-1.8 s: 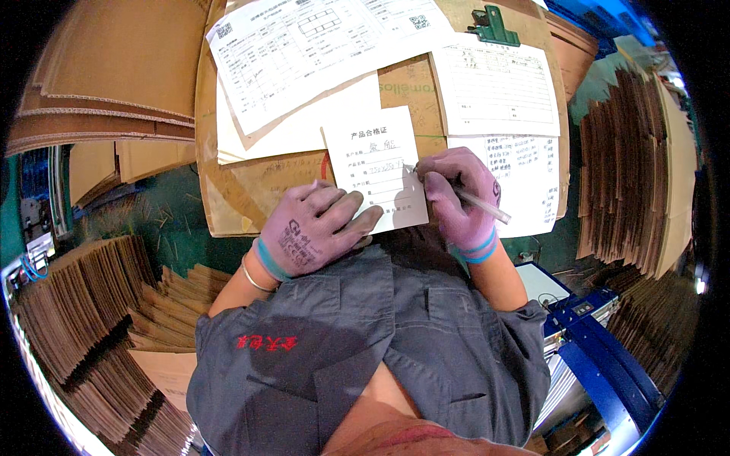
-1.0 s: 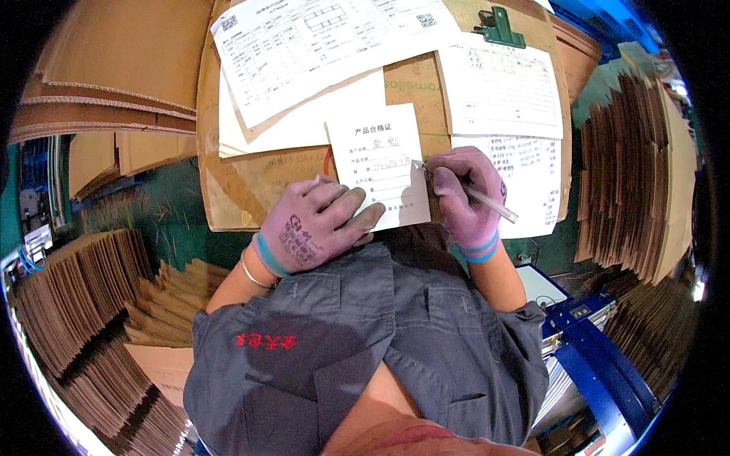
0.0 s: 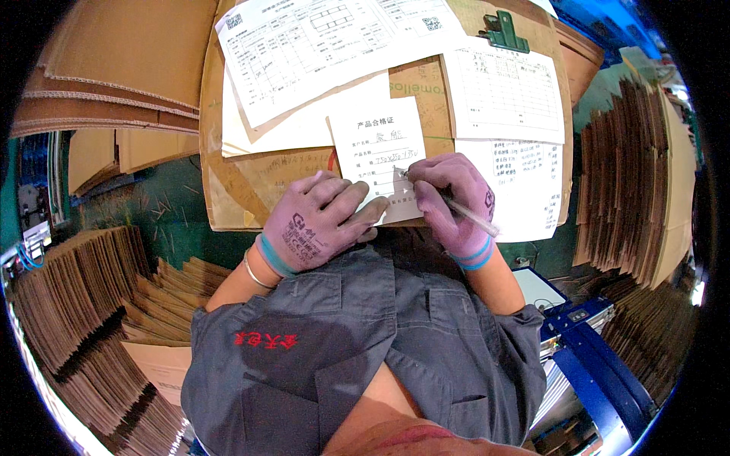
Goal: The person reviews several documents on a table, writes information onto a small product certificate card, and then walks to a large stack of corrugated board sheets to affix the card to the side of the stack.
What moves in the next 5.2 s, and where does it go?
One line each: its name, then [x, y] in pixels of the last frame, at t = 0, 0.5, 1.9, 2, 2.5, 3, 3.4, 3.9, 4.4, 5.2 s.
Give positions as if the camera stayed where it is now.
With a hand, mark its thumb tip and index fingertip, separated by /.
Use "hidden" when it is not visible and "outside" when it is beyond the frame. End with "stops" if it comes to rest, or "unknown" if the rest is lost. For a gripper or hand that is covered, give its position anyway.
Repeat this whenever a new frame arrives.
white product certificate card: [379, 161] [377, 160] [380, 158] [381, 159] [382, 158] [384, 155] [385, 153] [384, 149] [386, 141] [368, 132]
clear ballpoint pen: [452, 203] [456, 203] [459, 192] [461, 193] [490, 217] [448, 210] [462, 202] [480, 209] [490, 195] [411, 199]
left hand: [362, 231]/[381, 205] [362, 231]/[381, 205] [364, 236]/[375, 213] [364, 235]/[374, 214] [362, 234]/[375, 211] [362, 230]/[372, 205] [359, 223]/[380, 199] [359, 217]/[384, 191] [353, 210]/[357, 169] [319, 159]/[323, 149]
right hand: [418, 189]/[421, 177] [424, 186]/[425, 178] [428, 177]/[430, 162] [430, 179]/[432, 165] [467, 210]/[466, 192] [417, 200]/[418, 182] [435, 195]/[437, 182] [459, 202]/[460, 191] [478, 184]/[480, 142] [403, 187]/[405, 144]

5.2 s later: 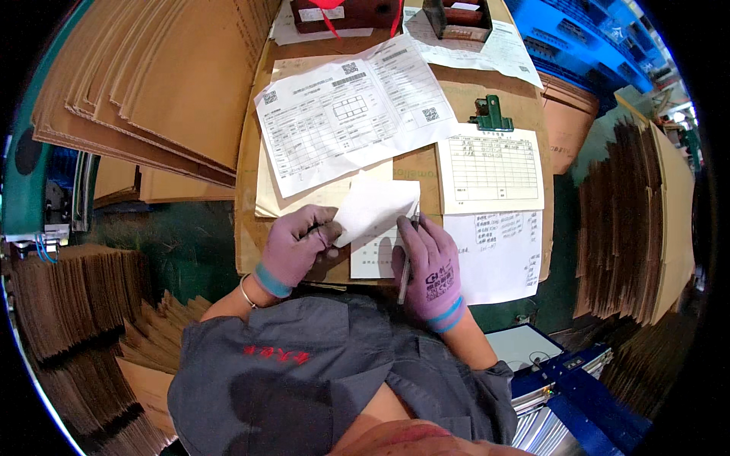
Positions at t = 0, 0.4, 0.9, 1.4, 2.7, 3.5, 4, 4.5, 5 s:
white product certificate card: [375, 207] [262, 188] [377, 321] [407, 403] outside outside outside outside outside
clear ballpoint pen: [407, 262] [408, 255] [409, 362] [397, 432] [313, 447] hidden hidden hidden hidden
left hand: [336, 227]/[339, 219] [256, 249]/[256, 216] [317, 324]/[338, 334] [400, 387]/[422, 379] outside outside outside outside outside
right hand: [401, 253]/[404, 219] [410, 243]/[412, 213] [393, 339]/[420, 318] [407, 428]/[424, 428] [316, 449]/[316, 446] [270, 453]/[268, 448] outside [218, 438]/[221, 436] [182, 437]/[184, 434]

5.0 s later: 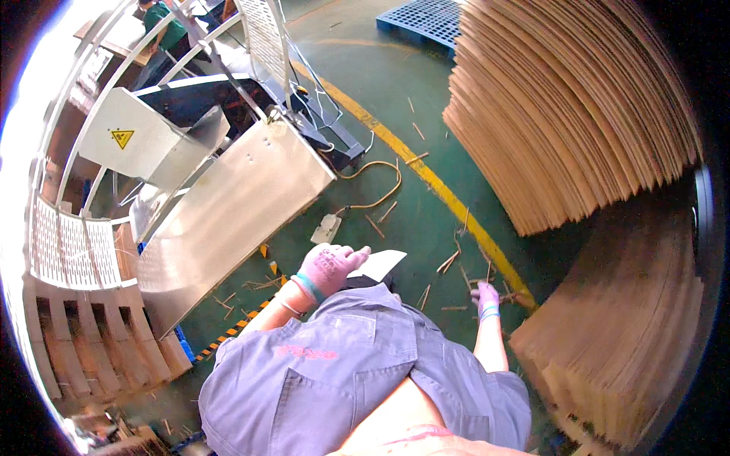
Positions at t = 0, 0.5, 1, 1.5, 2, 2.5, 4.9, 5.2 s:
white product certificate card: [379, 264] [401, 104] [372, 31] [310, 10] [269, 5] [228, 23] [109, 124] [104, 131]
left hand: [350, 270]/[369, 250] [382, 113]/[388, 101] [359, 35]/[362, 31] [303, 14]/[302, 12] [262, 8]/[263, 7] [223, 25]/[223, 26] [107, 126]/[107, 127] [102, 133]/[103, 133]
right hand: [481, 282]/[478, 282] [482, 179]/[480, 183] [437, 84]/[436, 87] [374, 37]/[375, 41] [340, 25]/[343, 26] [272, 25]/[273, 25] [137, 106]/[138, 106] [116, 116]/[120, 116]

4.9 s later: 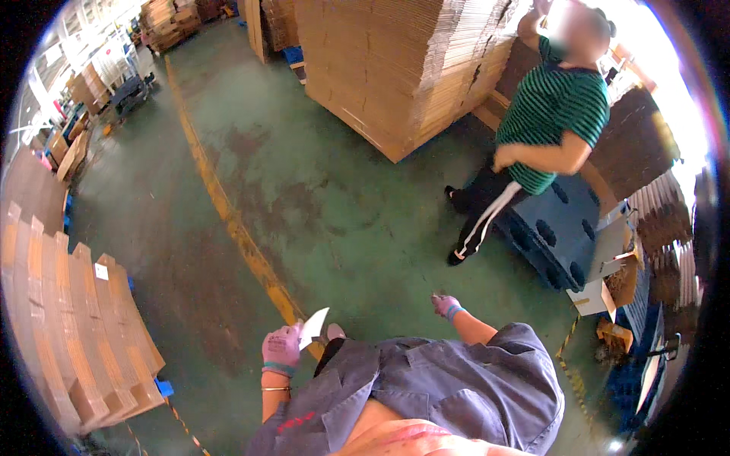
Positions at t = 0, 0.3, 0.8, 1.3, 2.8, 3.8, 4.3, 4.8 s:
white product certificate card: [313, 327] [302, 275] [351, 181] [381, 172] [383, 179] [391, 158] [402, 152] [402, 142]
clear ballpoint pen: hidden hidden hidden hidden [389, 239] [391, 245] [410, 256] [430, 268]
left hand: [297, 338]/[300, 325] [284, 281]/[291, 270] [333, 181]/[345, 174] [378, 164]/[381, 165] [381, 173]/[380, 171] [389, 153]/[389, 152] [396, 146]/[397, 145] [397, 136]/[397, 135]
right hand: [430, 304]/[432, 293] [391, 256]/[396, 259] [399, 200]/[402, 208] [405, 225]/[406, 229] [386, 238]/[393, 238] [386, 243]/[393, 246] [389, 245]/[397, 247] [425, 260]/[428, 267]

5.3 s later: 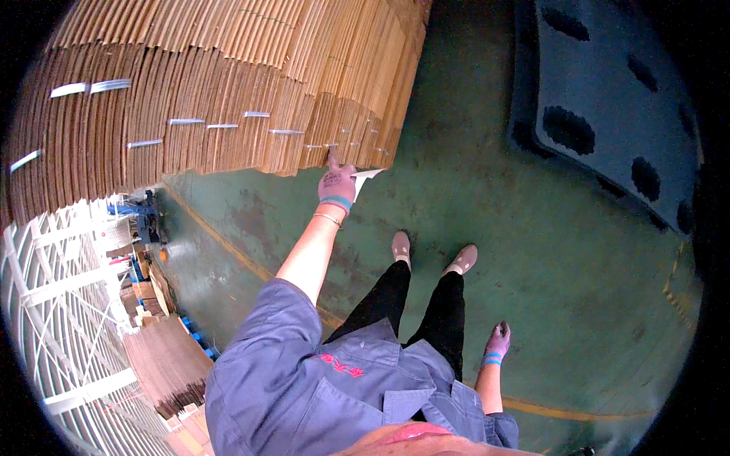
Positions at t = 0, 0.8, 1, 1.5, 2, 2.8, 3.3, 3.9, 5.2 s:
white product certificate card: [364, 179] [341, 173] [348, 177] [347, 167] [326, 154] [267, 156] [217, 120] [137, 136] [42, 173]
left hand: [352, 181]/[352, 174] [324, 176]/[325, 172] [328, 177]/[329, 171] [322, 167]/[321, 163] [293, 160]/[295, 157] [239, 162]/[239, 157] [180, 137]/[185, 130] [110, 141]/[117, 132] [23, 183]/[29, 167]
right hand: [495, 326]/[503, 321] [510, 324]/[514, 322] [515, 321]/[518, 319] [528, 315]/[529, 314] [531, 317]/[529, 315] [529, 319]/[529, 315] [526, 318]/[524, 316] [528, 321]/[525, 319] [527, 304]/[527, 302]

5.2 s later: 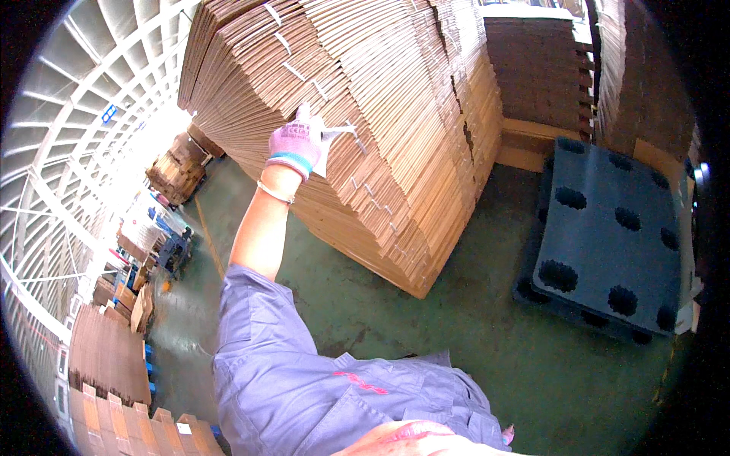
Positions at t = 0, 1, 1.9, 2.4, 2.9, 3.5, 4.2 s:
white product certificate card: [330, 142] [306, 57] [266, 27] [266, 29] [268, 27] [263, 33] [521, 135]
left hand: [318, 131]/[318, 129] [280, 49]/[279, 42] [245, 20]/[241, 17] [245, 26]/[243, 21] [248, 26]/[243, 23] [240, 29]/[239, 24] [514, 131]/[502, 129]
right hand: [512, 412]/[512, 414] [522, 379]/[522, 382] [520, 365]/[520, 368] [523, 364]/[523, 367] [525, 365]/[525, 367] [530, 370]/[530, 373] [568, 398]/[560, 401]

